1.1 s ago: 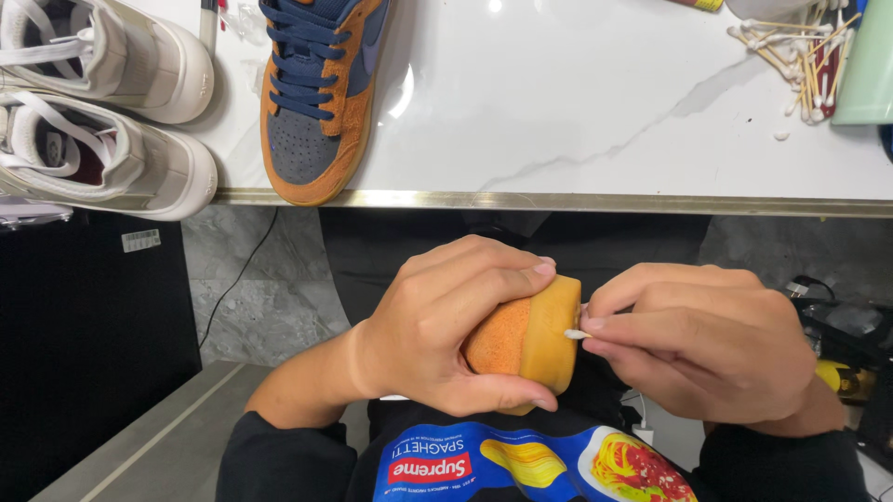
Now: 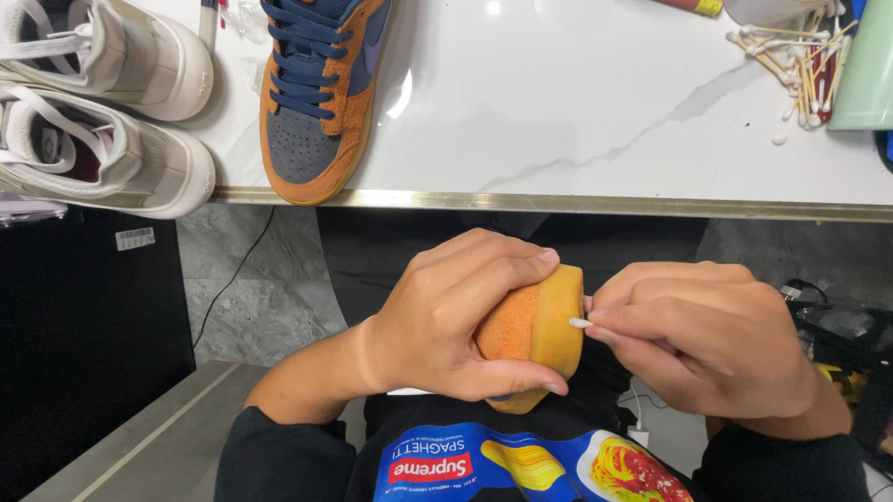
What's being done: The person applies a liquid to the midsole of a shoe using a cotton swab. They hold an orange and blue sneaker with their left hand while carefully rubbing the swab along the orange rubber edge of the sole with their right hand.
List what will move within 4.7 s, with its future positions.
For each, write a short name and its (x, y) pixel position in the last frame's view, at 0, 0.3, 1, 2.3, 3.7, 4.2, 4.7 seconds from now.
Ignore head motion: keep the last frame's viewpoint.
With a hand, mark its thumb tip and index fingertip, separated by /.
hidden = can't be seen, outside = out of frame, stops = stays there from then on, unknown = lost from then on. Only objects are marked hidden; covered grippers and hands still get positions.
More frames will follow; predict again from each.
left hand: (568, 392)/(547, 267) (572, 393)/(551, 269) (560, 381)/(543, 244) (449, 185)/(464, 198) (495, 169)/(503, 155) stops
right hand: (595, 335)/(601, 320) (600, 337)/(608, 323) (590, 341)/(607, 325) (583, 249)/(598, 249) (576, 209)/(594, 217) (577, 214)/(599, 222) (592, 208)/(600, 214)

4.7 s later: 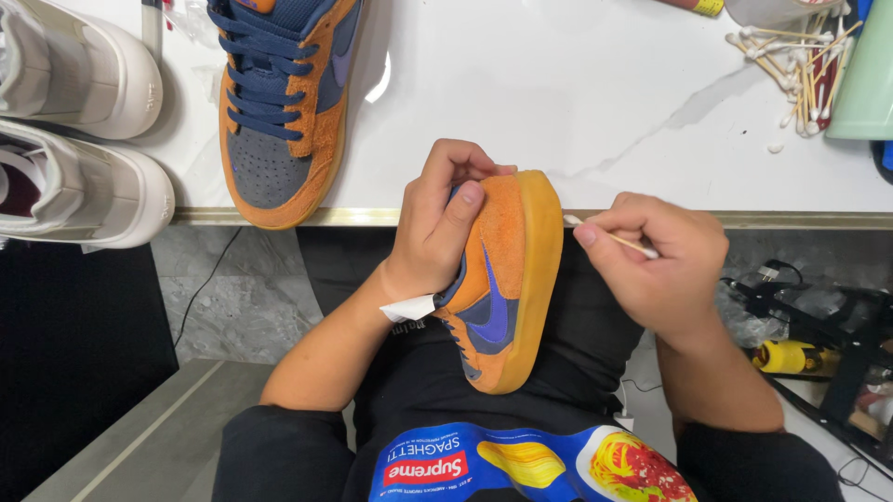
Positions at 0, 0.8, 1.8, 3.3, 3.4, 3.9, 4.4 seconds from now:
right hand: (585, 222)/(594, 229) (569, 229)/(574, 245) (567, 226)/(575, 238) (590, 224)/(585, 218) (583, 224)/(582, 216) (569, 232)/(577, 227) (575, 217)/(577, 227)

